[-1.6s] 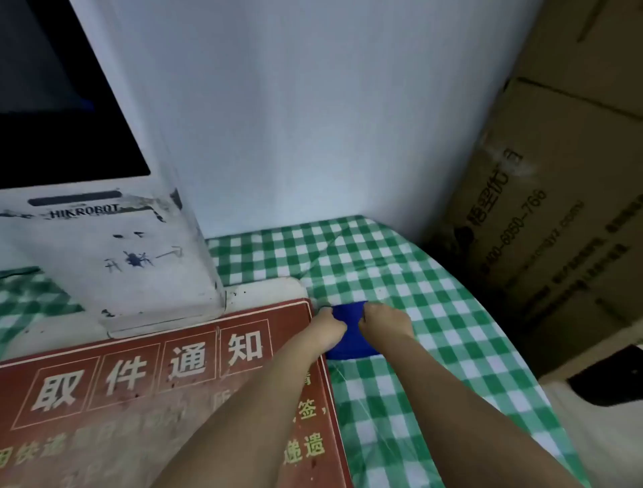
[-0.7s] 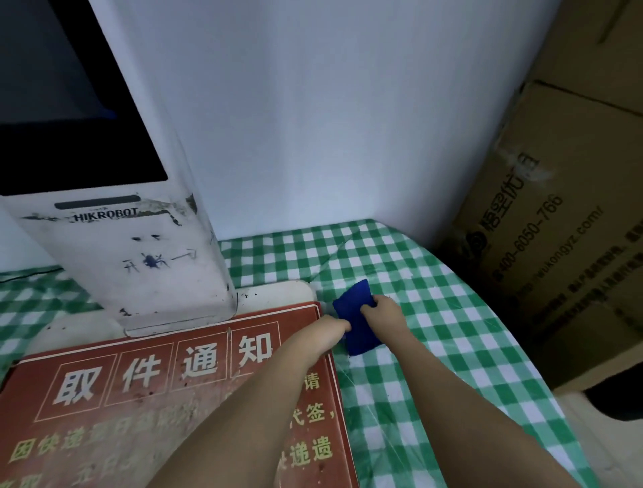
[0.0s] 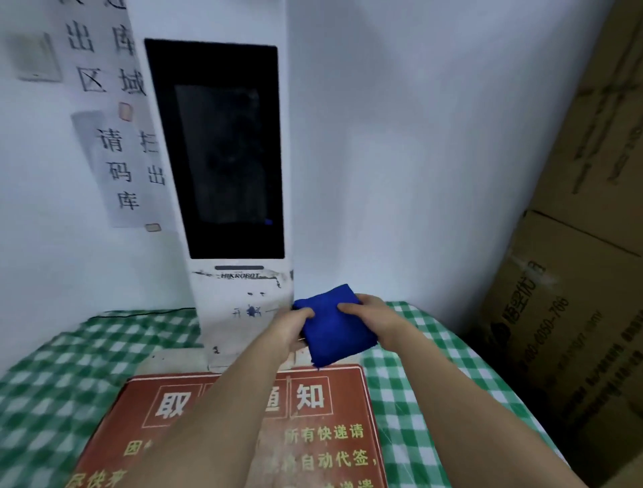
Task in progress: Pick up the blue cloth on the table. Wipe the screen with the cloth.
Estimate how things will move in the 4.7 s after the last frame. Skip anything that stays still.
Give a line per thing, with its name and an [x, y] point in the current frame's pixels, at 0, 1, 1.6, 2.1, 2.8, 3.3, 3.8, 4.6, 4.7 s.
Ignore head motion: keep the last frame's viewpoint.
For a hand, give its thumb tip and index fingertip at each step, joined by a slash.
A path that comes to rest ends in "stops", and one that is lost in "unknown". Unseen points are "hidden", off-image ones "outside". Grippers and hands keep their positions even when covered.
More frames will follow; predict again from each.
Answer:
blue cloth: [336, 326] [175, 251] [164, 174] [165, 63] [145, 63] [151, 44] [141, 41] [170, 58] [154, 56]
left hand: [314, 316]/[316, 311] [155, 221]/[175, 233] [133, 150]/[149, 151] [119, 92]/[135, 83] [147, 115]/[155, 95] [151, 121]/[156, 96] [149, 118]/[151, 95] [151, 128]/[151, 90] [151, 124]/[154, 98]
right hand: [337, 305]/[336, 305] [175, 245]/[183, 228] [164, 152]/[172, 145] [179, 71]/[172, 51] [186, 76]/[167, 64] [187, 68]/[169, 53] [175, 81]/[158, 55] [206, 91]/[188, 60] [186, 83]/[172, 57]

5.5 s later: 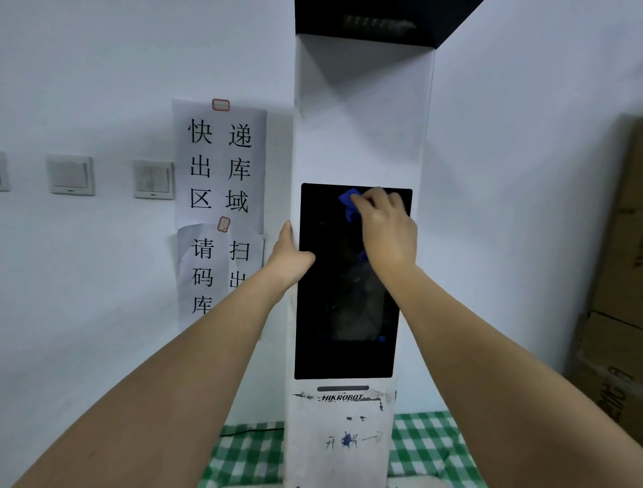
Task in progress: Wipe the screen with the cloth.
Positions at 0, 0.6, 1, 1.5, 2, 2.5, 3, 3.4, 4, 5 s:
blue cloth: [350, 204] [369, 207] [356, 215] [363, 208] [374, 212] [389, 209] [400, 212] [391, 221] [402, 213] [327, 212]
right hand: [373, 228]/[363, 203] [393, 228]/[380, 200] [379, 232]/[367, 213] [383, 221]/[371, 201] [394, 226]/[382, 203] [410, 229]/[396, 211] [420, 220]/[406, 208] [413, 228]/[401, 221] [419, 220]/[412, 207] [344, 226]/[340, 212]

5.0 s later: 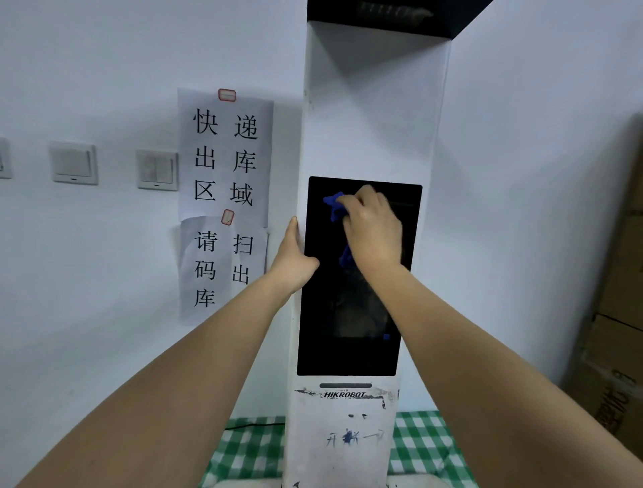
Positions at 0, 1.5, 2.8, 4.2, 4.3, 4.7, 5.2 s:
blue cloth: [335, 206] [308, 246] [333, 230] [344, 247] [359, 236] [357, 247] [385, 239]
left hand: [314, 264]/[294, 217] [317, 269]/[293, 223] [322, 277]/[294, 226] stops
right hand: [352, 221]/[348, 206] [337, 259]/[326, 247] [355, 247]/[348, 231] [369, 261]/[359, 247] [382, 245]/[376, 234] [381, 261]/[371, 245] [406, 250]/[397, 239]

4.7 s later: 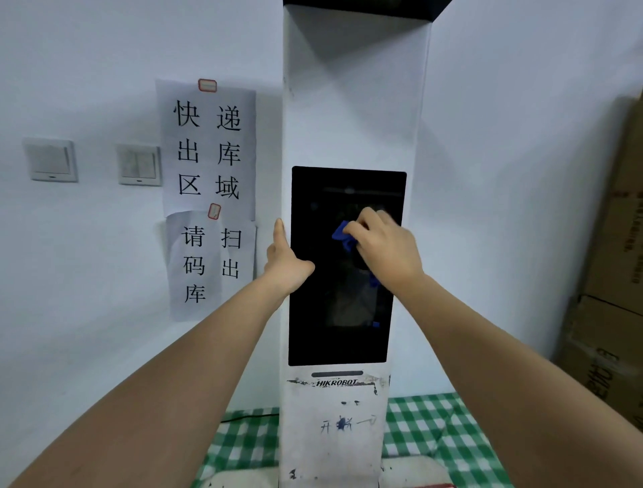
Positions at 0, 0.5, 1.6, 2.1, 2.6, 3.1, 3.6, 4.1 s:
blue cloth: [344, 236] [371, 228] [385, 208] [388, 214] [391, 228] [392, 233] [385, 213] [376, 217]
left hand: [309, 265]/[277, 219] [310, 267]/[277, 219] [322, 257]/[278, 227] [323, 259]/[279, 227] [320, 262]/[279, 227] [321, 261]/[277, 228] [319, 264]/[278, 230] [317, 266]/[277, 230]
right hand: [367, 249]/[357, 234] [392, 238]/[383, 227] [406, 220]/[397, 208] [407, 231]/[396, 216] [415, 241]/[403, 228] [416, 250]/[405, 234] [399, 218]/[395, 203] [389, 229]/[386, 215]

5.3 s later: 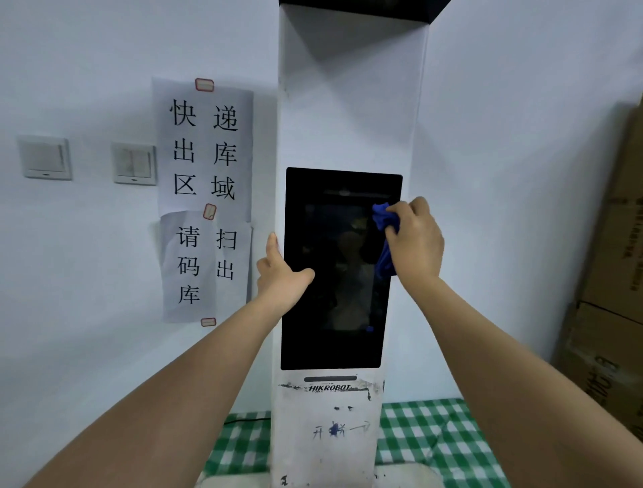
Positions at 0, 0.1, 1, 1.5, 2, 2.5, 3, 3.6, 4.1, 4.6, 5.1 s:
blue cloth: [384, 220] [382, 220] [351, 220] [321, 225] [310, 221] [314, 210] [300, 225] [288, 249] [283, 261] [282, 261] [298, 268]
left hand: [308, 272]/[270, 233] [308, 273]/[271, 233] [304, 275]/[272, 233] [304, 278]/[271, 233] [298, 282]/[271, 233] [298, 284]/[270, 233] [294, 287]/[270, 234] [294, 302]/[273, 251] [296, 301]/[275, 251] [296, 304]/[274, 251] [294, 306]/[272, 251]
right hand: [397, 225]/[395, 213] [390, 225]/[392, 211] [362, 226]/[361, 214] [333, 234]/[333, 223] [322, 229]/[320, 216] [325, 216]/[325, 203] [317, 235]/[313, 222] [309, 262]/[302, 247] [306, 276]/[299, 260] [305, 273]/[297, 258] [323, 281]/[313, 268]

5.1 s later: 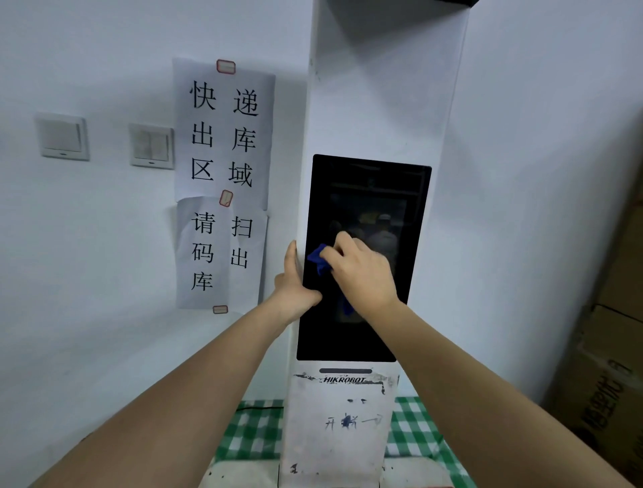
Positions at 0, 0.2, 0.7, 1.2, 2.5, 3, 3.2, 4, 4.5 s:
blue cloth: [320, 259] [331, 238] [339, 235] [351, 225] [333, 252] [355, 232] [350, 250] [376, 237] [388, 229]
right hand: [344, 273]/[336, 259] [354, 245]/[349, 235] [361, 244]/[356, 232] [371, 235]/[368, 223] [354, 263]/[349, 249] [377, 243]/[372, 231] [370, 266]/[367, 250] [395, 244]/[392, 234] [403, 236]/[402, 227]

